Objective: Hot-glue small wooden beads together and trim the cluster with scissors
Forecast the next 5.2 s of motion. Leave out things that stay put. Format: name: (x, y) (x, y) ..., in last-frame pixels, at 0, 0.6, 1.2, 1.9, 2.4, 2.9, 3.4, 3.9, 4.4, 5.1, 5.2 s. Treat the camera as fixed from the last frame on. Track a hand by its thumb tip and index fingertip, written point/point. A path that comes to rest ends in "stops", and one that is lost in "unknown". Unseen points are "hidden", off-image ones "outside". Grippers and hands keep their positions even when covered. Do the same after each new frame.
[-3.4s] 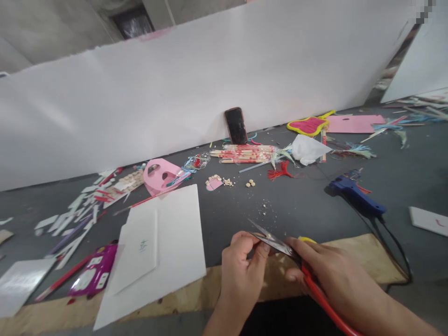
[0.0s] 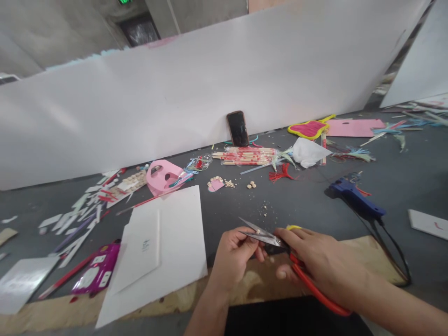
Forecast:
red and yellow handled scissors: (286, 246) (291, 252) (305, 215) (311, 198) (300, 205) (295, 202) (272, 210) (271, 212) stops
small wooden piece: (256, 235) (259, 232) (251, 227) (250, 202) (241, 197) (242, 196) (244, 198) (246, 204) stops
left hand: (262, 233)/(264, 256) (260, 233)/(267, 247) (249, 227)/(255, 230) (246, 204)/(250, 205) (237, 200)/(242, 197) (242, 198)/(244, 201) (242, 197)/(247, 207) (246, 205)/(247, 206) stops
right hand: (278, 261)/(277, 242) (283, 255)/(287, 257) (298, 223)/(300, 207) (315, 205)/(311, 192) (305, 210)/(293, 197) (293, 211)/(287, 191) (267, 230)/(266, 204) (268, 228)/(262, 204) (270, 225)/(262, 205) (267, 230)/(263, 205) (267, 230)/(263, 205)

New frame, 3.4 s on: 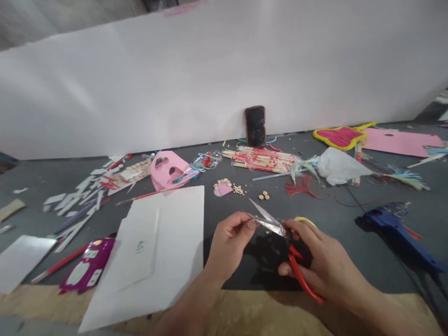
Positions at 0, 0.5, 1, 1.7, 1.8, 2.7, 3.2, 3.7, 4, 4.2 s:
red and yellow handled scissors: (289, 237) (288, 241) (289, 243) (288, 242) (287, 242) (288, 244) (307, 239) (312, 228) (321, 227) (324, 249)
small wooden piece: (257, 219) (257, 224) (257, 225) (258, 223) (257, 224) (260, 226) (280, 208) (293, 196) (300, 193) (292, 214)
left hand: (255, 219)/(259, 229) (257, 226)/(259, 227) (257, 228)/(259, 232) (258, 226)/(259, 227) (258, 226)/(260, 229) (262, 227)/(262, 234) (255, 221)/(265, 222) (258, 230)/(262, 224) (262, 233)/(269, 232) (259, 230)/(267, 230)
right hand: (280, 262)/(281, 228) (282, 261)/(278, 227) (285, 257)/(276, 228) (281, 263)/(278, 228) (280, 262)/(278, 228) (281, 263)/(275, 230) (307, 245)/(284, 231) (318, 232)/(292, 222) (325, 232)/(297, 219) (320, 258)/(301, 239)

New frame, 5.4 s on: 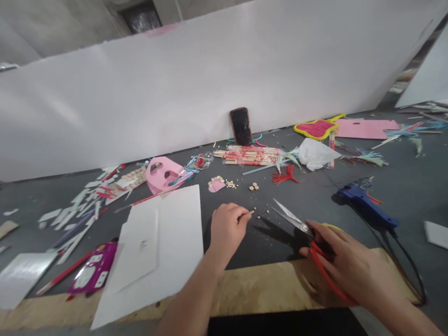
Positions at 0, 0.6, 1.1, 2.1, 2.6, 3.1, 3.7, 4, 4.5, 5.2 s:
red and yellow handled scissors: (311, 234) (320, 242) (321, 243) (305, 257) (303, 265) (304, 269) (301, 271) (299, 280) (297, 280) (300, 287)
small wooden piece: (251, 213) (256, 217) (258, 218) (268, 229) (267, 236) (268, 240) (264, 245) (265, 247) (262, 249) (266, 260)
left hand: (246, 214)/(249, 218) (252, 217)/(254, 222) (253, 218)/(253, 226) (265, 235)/(272, 236) (265, 241)/(272, 243) (266, 242)/(273, 245) (267, 245)/(269, 252) (266, 248)/(269, 255) (262, 251)/(266, 260) (271, 262)/(276, 277)
right hand: (305, 244)/(307, 221) (315, 247)/(314, 226) (315, 249)/(314, 226) (302, 274)/(291, 246) (301, 281)/(287, 251) (298, 283)/(286, 253) (295, 286)/(285, 253) (289, 293)/(281, 258) (288, 291)/(281, 259) (295, 298)/(280, 269)

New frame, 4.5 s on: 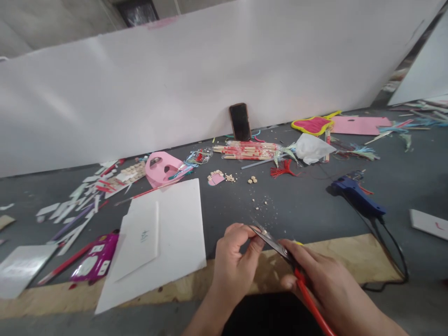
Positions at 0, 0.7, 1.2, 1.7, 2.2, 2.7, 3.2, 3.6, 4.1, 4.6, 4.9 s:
small wooden piece: (261, 233) (264, 243) (261, 242) (263, 242) (262, 243) (260, 239) (262, 244) (260, 237) stops
left hand: (261, 235)/(265, 243) (269, 243)/(274, 257) (259, 241)/(268, 253) (263, 241)/(271, 257) (261, 241)/(269, 256) (262, 242)/(268, 253) (265, 241)/(273, 262) (261, 239)/(271, 252) stops
right hand: (284, 272)/(278, 244) (291, 278)/(278, 253) (283, 282)/(279, 245) (285, 270)/(277, 255) (284, 279)/(278, 244) (280, 268)/(281, 262) (280, 287)/(278, 245) (278, 267)/(281, 260) (279, 284)/(279, 242) (283, 268)/(282, 252) (282, 269)/(280, 246)

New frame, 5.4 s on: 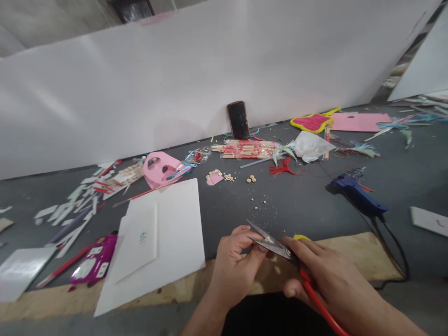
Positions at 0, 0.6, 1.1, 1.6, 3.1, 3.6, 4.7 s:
left hand: (268, 238)/(277, 257) (261, 237)/(270, 244) (259, 240)/(271, 254) (261, 239)/(271, 254) (272, 241)/(275, 257) (262, 238)/(273, 251) (267, 235)/(275, 255)
right hand: (282, 280)/(278, 244) (286, 264)/(283, 247) (284, 270)/(281, 240) (285, 266)/(282, 244) (289, 268)/(280, 248) (286, 270)/(284, 242) (285, 276)/(281, 240)

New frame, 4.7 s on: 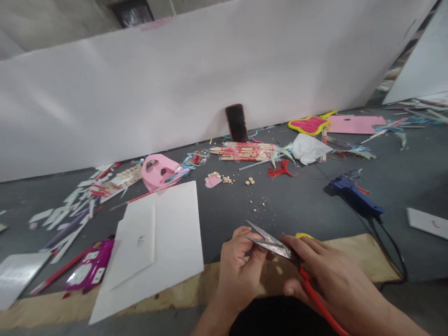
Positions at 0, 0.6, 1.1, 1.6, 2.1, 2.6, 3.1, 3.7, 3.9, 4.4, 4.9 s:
red and yellow handled scissors: (296, 259) (295, 258) (293, 253) (293, 242) (288, 234) (289, 227) (287, 228) (294, 230) (297, 233) stops
small wooden piece: (262, 241) (261, 237) (260, 235) (261, 227) (258, 213) (260, 208) (253, 210) (264, 211) (267, 212) (267, 213) (266, 217)
left hand: (265, 238)/(273, 258) (265, 238)/(273, 251) (261, 237)/(270, 250) (268, 226)/(274, 250) (263, 212)/(269, 225) (260, 208)/(268, 222) (253, 210)/(261, 222) (267, 209)/(271, 222) (274, 212)/(273, 225) (263, 215)/(270, 229) (276, 216)/(274, 231)
right hand: (284, 279)/(280, 243) (283, 262)/(280, 249) (281, 267)/(280, 241) (280, 257)/(276, 227) (276, 238)/(278, 232) (282, 233)/(294, 235) (279, 234)/(289, 233) (285, 233)/(295, 235) (289, 238)/(297, 237) (288, 234)/(300, 242) (288, 244)/(299, 241)

